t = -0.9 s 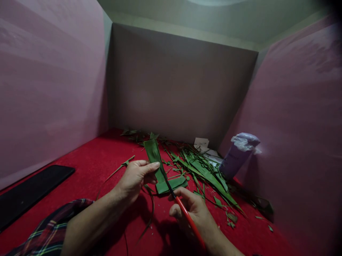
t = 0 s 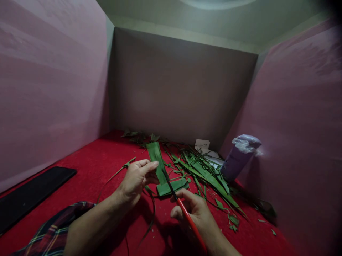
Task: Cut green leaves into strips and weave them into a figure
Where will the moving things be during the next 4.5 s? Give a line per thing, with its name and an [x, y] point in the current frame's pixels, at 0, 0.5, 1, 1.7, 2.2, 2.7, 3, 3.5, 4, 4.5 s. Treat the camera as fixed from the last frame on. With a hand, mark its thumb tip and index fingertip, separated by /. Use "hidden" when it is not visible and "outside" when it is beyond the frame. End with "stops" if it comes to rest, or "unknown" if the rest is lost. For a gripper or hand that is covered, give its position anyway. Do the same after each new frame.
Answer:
green leaf strip: [158, 162] [157, 163] [158, 164] [160, 165] [162, 166] [163, 167] [164, 170] [165, 171] stops
left hand: [160, 163]/[157, 170] [160, 163]/[155, 171] [161, 163]/[156, 171] [163, 165]/[160, 175] [163, 165]/[160, 175] [166, 166]/[161, 176] [166, 168]/[162, 179] stops

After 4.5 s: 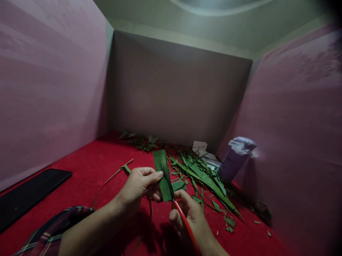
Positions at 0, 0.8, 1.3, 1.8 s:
green leaf strip: [163, 175] [164, 176] [163, 179] [165, 182]
right hand: [169, 213]/[168, 204] [167, 210]/[169, 208] stops

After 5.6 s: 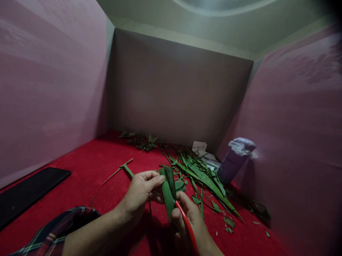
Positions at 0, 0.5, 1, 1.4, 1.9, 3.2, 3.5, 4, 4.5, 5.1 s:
scissors with red and yellow handles: [178, 205] [179, 205] [184, 200] [186, 191] [186, 198] [198, 185] [209, 192] stops
green leaf strip: [168, 193] [169, 193] [162, 184] [163, 184] [167, 186] [166, 184] [169, 190] [170, 191] [175, 190] [178, 193]
left hand: [168, 177]/[164, 185] [169, 178]/[164, 186] [157, 165]/[155, 172] [159, 165]/[157, 171] [164, 170]/[163, 176] [167, 182]/[164, 187] [169, 188]/[167, 192] [170, 182]/[167, 186] [177, 193]/[174, 197] [179, 198]/[178, 202]
right hand: [174, 210]/[164, 205] [173, 209]/[167, 206] [188, 188]/[178, 195] [181, 187]/[183, 184] [174, 199]/[181, 189] [201, 186]/[198, 183] [181, 202]/[172, 194] [179, 203]/[170, 210] [177, 200]/[176, 204] [178, 195]/[182, 197]

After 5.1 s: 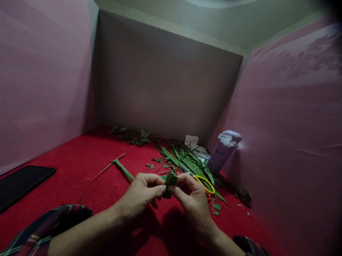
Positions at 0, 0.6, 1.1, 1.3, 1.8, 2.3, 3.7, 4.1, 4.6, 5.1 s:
scissors with red and yellow handles: [198, 180] [198, 180] [198, 180] [198, 180] [198, 180] [198, 180] [198, 180] [197, 179] [197, 178] [192, 185]
green leaf strip: [169, 183] [170, 185] [172, 184] [172, 182] [172, 177] [165, 185] [166, 181] [160, 178] [164, 183] [165, 183]
left hand: [170, 188]/[170, 192] [169, 190]/[172, 194] [169, 190]/[172, 190] [172, 191]/[170, 191] [169, 183]/[165, 186] [163, 185]/[161, 192] [166, 176]/[165, 177] [159, 168]/[158, 171] [161, 171]/[159, 177] [162, 172]/[160, 176]
right hand: [170, 186]/[173, 188] [169, 188]/[176, 187] [171, 185]/[175, 187] [173, 181]/[176, 185] [175, 180]/[175, 182] [167, 188]/[168, 184] [168, 182]/[168, 185] [187, 178]/[185, 181] [201, 185]/[196, 177] [183, 197]/[182, 177]

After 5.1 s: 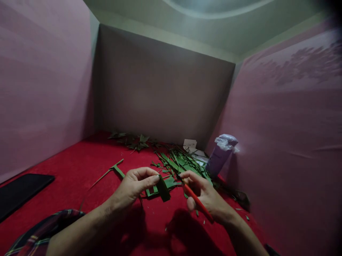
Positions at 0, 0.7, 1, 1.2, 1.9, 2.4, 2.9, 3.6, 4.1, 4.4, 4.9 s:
scissors with red and yellow handles: [189, 190] [187, 190] [184, 192] [180, 191] [174, 202] [174, 200] [174, 199] [173, 198] [174, 199] [180, 189] [178, 190]
green leaf strip: [163, 188] [171, 193] [168, 197] [162, 190] [157, 187] [158, 187] stops
left hand: [160, 177]/[159, 181] [168, 187]/[167, 186] [168, 186]/[167, 188] [163, 177]/[162, 181] [159, 174]/[158, 177] [158, 175]/[158, 179] stops
right hand: [182, 202]/[180, 182] [173, 190]/[182, 179] [170, 192]/[178, 182] [168, 195]/[176, 182] [166, 214]/[169, 200] [160, 212]/[169, 198] [158, 211]/[170, 196] [158, 208]/[170, 197] [160, 208]/[170, 200] [170, 191]/[177, 189] [168, 195]/[174, 188]

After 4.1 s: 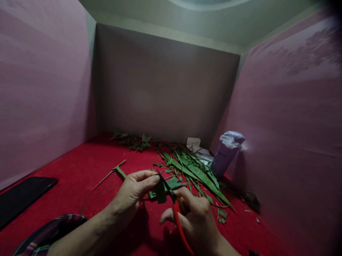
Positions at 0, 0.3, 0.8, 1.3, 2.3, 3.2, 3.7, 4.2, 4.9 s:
scissors with red and yellow handles: [176, 203] [183, 191] [181, 193] [177, 203] [177, 202] [188, 184] [194, 186] [205, 191] [205, 191]
green leaf strip: [160, 190] [160, 190] [161, 191] [160, 193] [160, 193] [159, 190] [161, 190] [165, 191] [166, 196]
left hand: [160, 177]/[161, 181] [160, 177]/[160, 182] [161, 178]/[161, 182] [161, 179]/[162, 183] [161, 180]/[161, 184] [160, 177]/[159, 180] [160, 177]/[160, 181] [162, 180]/[164, 185] [162, 184]/[164, 191]
right hand: [162, 212]/[173, 203] [173, 194]/[180, 191] [170, 198]/[176, 190] [172, 215]/[175, 204] [162, 217]/[174, 201] [189, 185]/[191, 183] [183, 180]/[182, 183] [170, 197]/[167, 198] [172, 200]/[167, 204]

